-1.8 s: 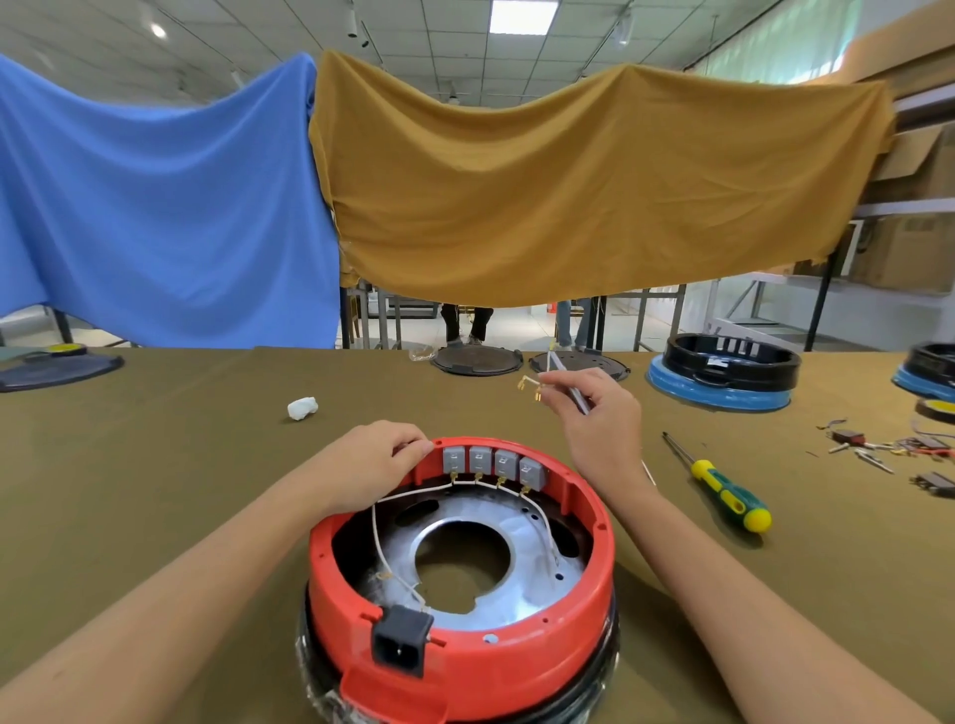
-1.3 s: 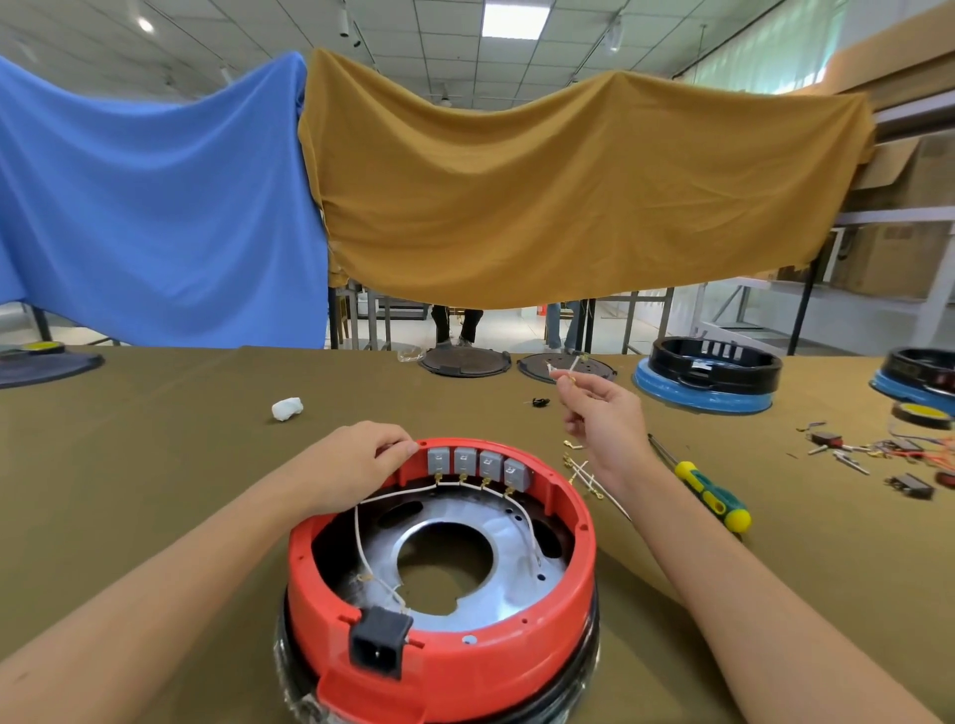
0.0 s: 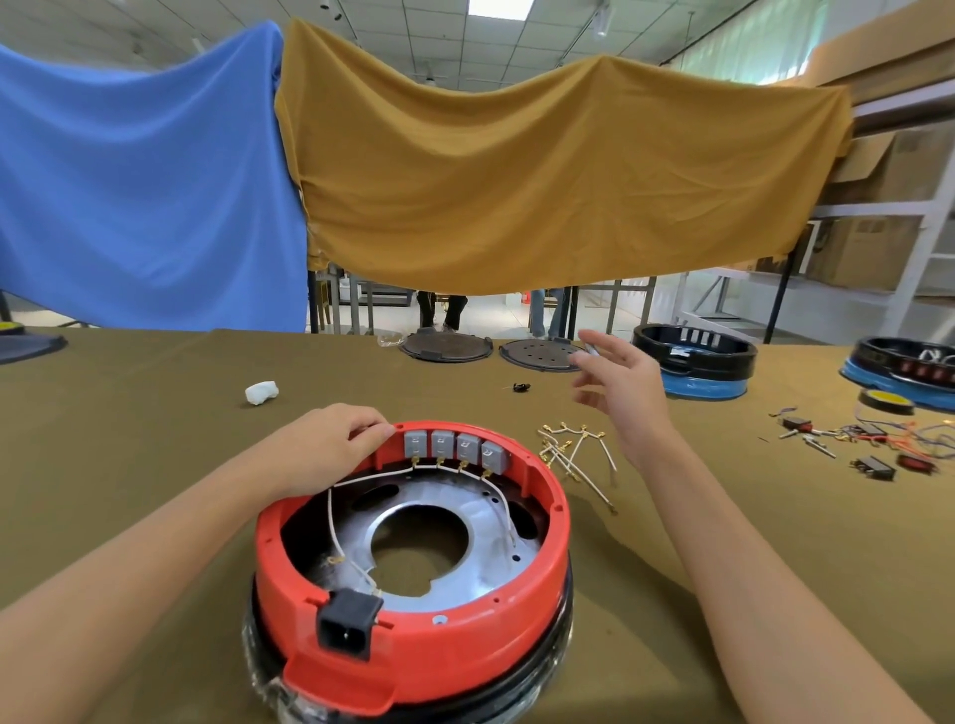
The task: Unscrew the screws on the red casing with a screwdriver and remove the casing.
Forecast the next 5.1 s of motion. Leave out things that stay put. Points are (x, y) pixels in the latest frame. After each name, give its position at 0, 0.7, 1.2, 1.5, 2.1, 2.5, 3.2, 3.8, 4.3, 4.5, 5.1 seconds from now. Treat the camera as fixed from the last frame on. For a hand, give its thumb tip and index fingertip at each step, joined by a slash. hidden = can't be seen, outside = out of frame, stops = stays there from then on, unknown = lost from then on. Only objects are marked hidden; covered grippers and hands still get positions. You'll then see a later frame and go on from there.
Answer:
round red casing with black base: (412, 564) (423, 561) (411, 586) (403, 601) stops
gray metal tweezers: (591, 352) (480, 409) (458, 436) (467, 392) (435, 439) (428, 438) (433, 444) (433, 434) (419, 435) stops
left hand: (392, 423)/(396, 449) (391, 421)/(392, 442) (349, 470)/(373, 438) (382, 491)/(380, 487) (409, 497)/(402, 497) stops
right hand: (578, 357)/(579, 334) (461, 435)/(447, 397) (455, 428)/(439, 428) (453, 381)/(441, 402) (417, 421)/(429, 438) (413, 423)/(422, 438) (414, 433)/(425, 450) (418, 413)/(437, 438) (403, 419)/(419, 442) (405, 417)/(422, 438) (408, 414)/(424, 438)

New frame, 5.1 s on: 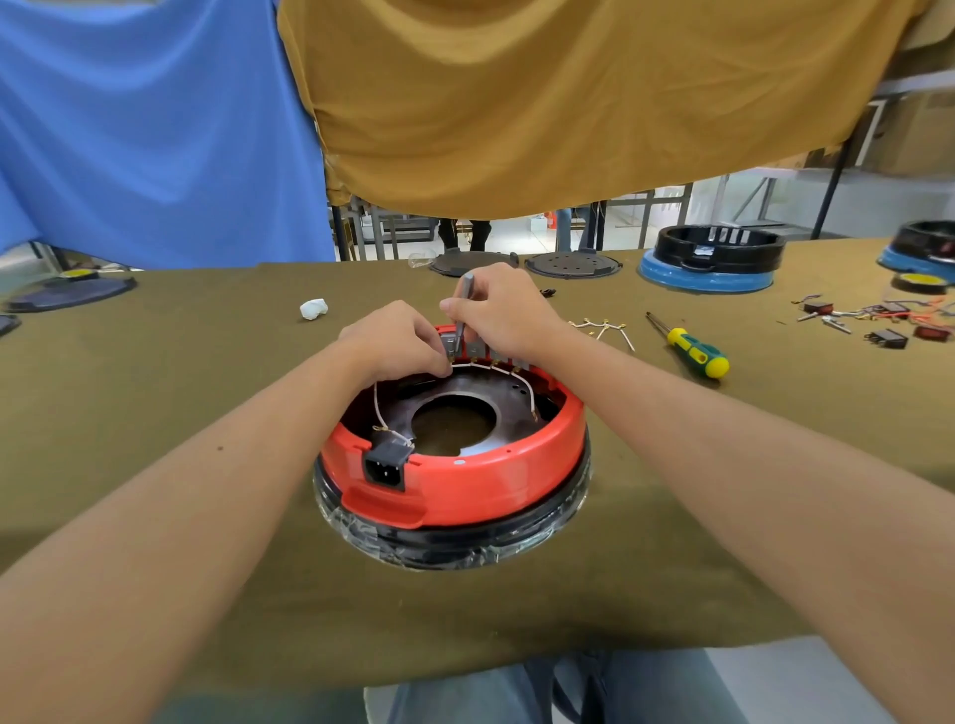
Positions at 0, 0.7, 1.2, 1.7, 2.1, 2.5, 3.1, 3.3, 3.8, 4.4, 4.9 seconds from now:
gray metal tweezers: (461, 316) (465, 316) (472, 313) (470, 313) (467, 320) (467, 312) (480, 299) (481, 298) (486, 303) (486, 313) (484, 314)
left hand: (451, 373)/(449, 372) (450, 373)/(448, 373) (451, 375)/(449, 374) (452, 377)/(451, 374) (452, 374)/(450, 373) (447, 345)/(443, 367) (421, 339)/(431, 326) (422, 339)/(452, 316) (460, 354)/(460, 348) (461, 361)/(463, 363) (460, 362)/(462, 365)
right hand: (447, 299)/(462, 321) (450, 298)/(459, 322) (459, 295)/(466, 327) (457, 294)/(465, 324) (449, 305)/(468, 336) (455, 291)/(462, 320) (467, 275)/(471, 307) (467, 278)/(470, 309) (482, 291)/(478, 309) (478, 299)/(478, 316) (476, 296)/(481, 319)

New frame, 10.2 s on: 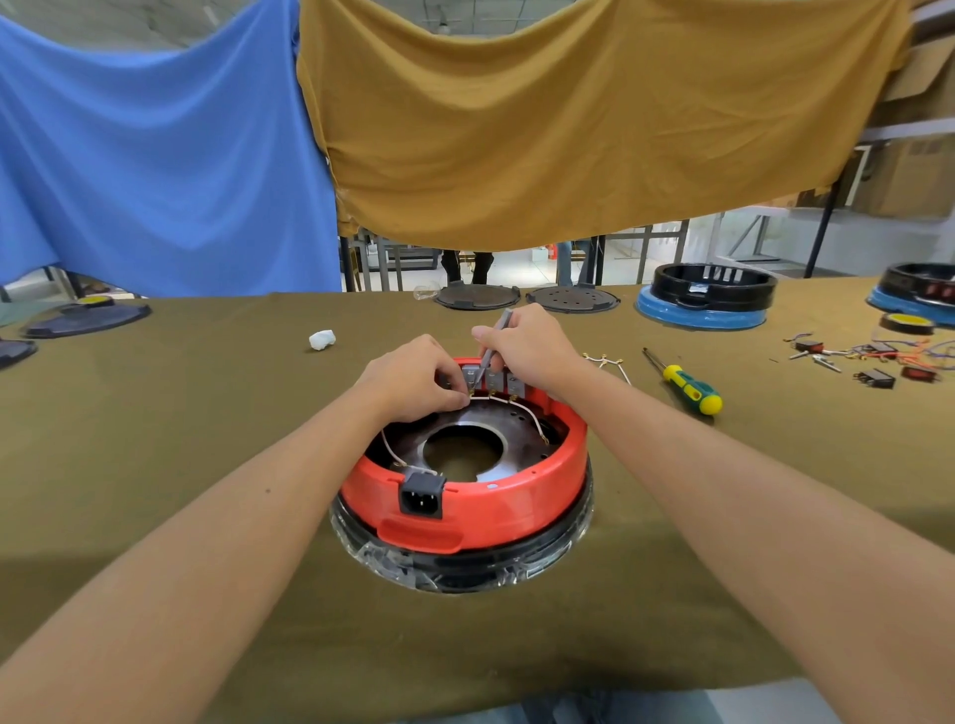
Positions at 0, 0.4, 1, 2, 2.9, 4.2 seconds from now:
right hand: (477, 326)/(485, 355) (471, 331)/(480, 360) (455, 342)/(475, 365) (467, 333)/(484, 359) (470, 329)/(484, 360) (473, 328)/(483, 358)

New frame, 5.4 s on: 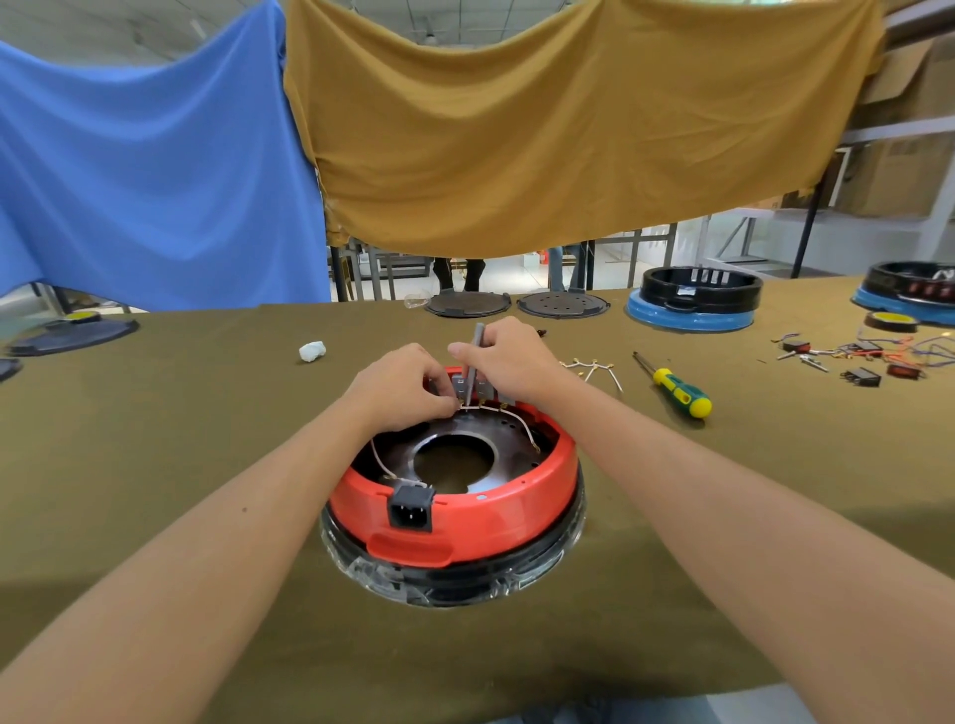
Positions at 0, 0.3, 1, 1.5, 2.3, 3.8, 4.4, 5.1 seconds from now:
left hand: (456, 405)/(454, 408) (440, 381)/(449, 368) (445, 402)/(452, 383) (461, 414)/(460, 416) stops
right hand: (453, 340)/(479, 367) (466, 320)/(475, 358) (470, 328)/(485, 357) (462, 340)/(480, 367) (460, 337)/(477, 366) (461, 341)/(476, 368) (460, 342)/(474, 370) (453, 353)/(470, 375)

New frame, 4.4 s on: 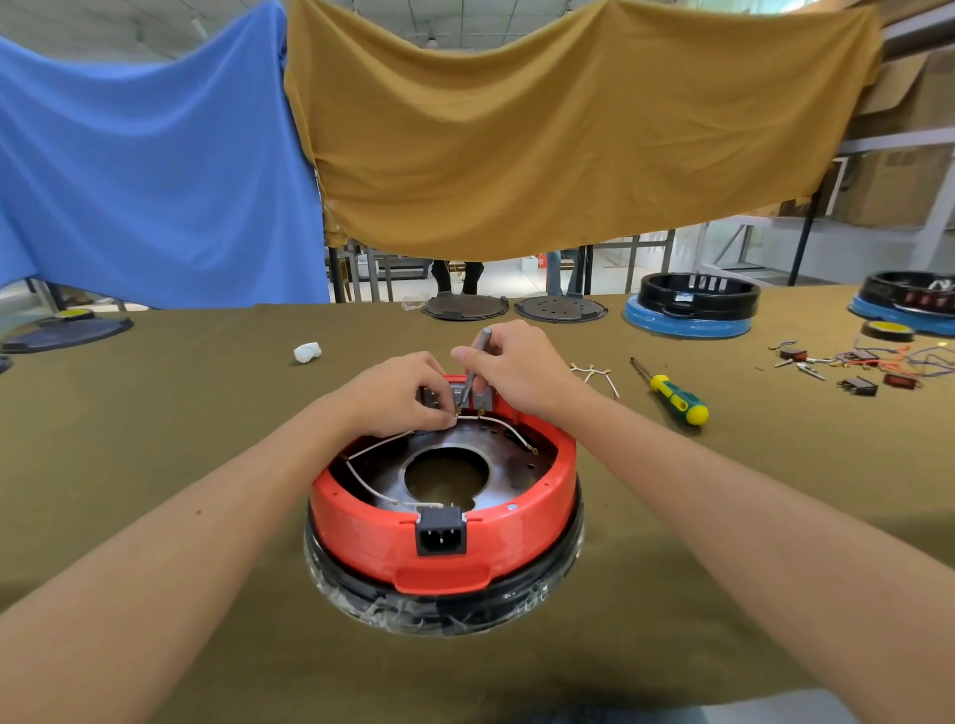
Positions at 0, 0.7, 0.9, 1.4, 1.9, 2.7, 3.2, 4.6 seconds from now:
left hand: (456, 420)/(457, 421) (453, 422)/(450, 423) (450, 421)/(449, 421) (453, 423)/(451, 423) (453, 422)/(450, 423) (453, 421)/(454, 422) (454, 422)/(455, 422) (416, 396)/(427, 405)
right hand: (455, 345)/(470, 375) (449, 357)/(466, 380) (441, 371)/(462, 391) (448, 352)/(468, 376) (448, 357)/(465, 380) (457, 350)/(469, 376) (460, 339)/(471, 379) (455, 346)/(465, 373)

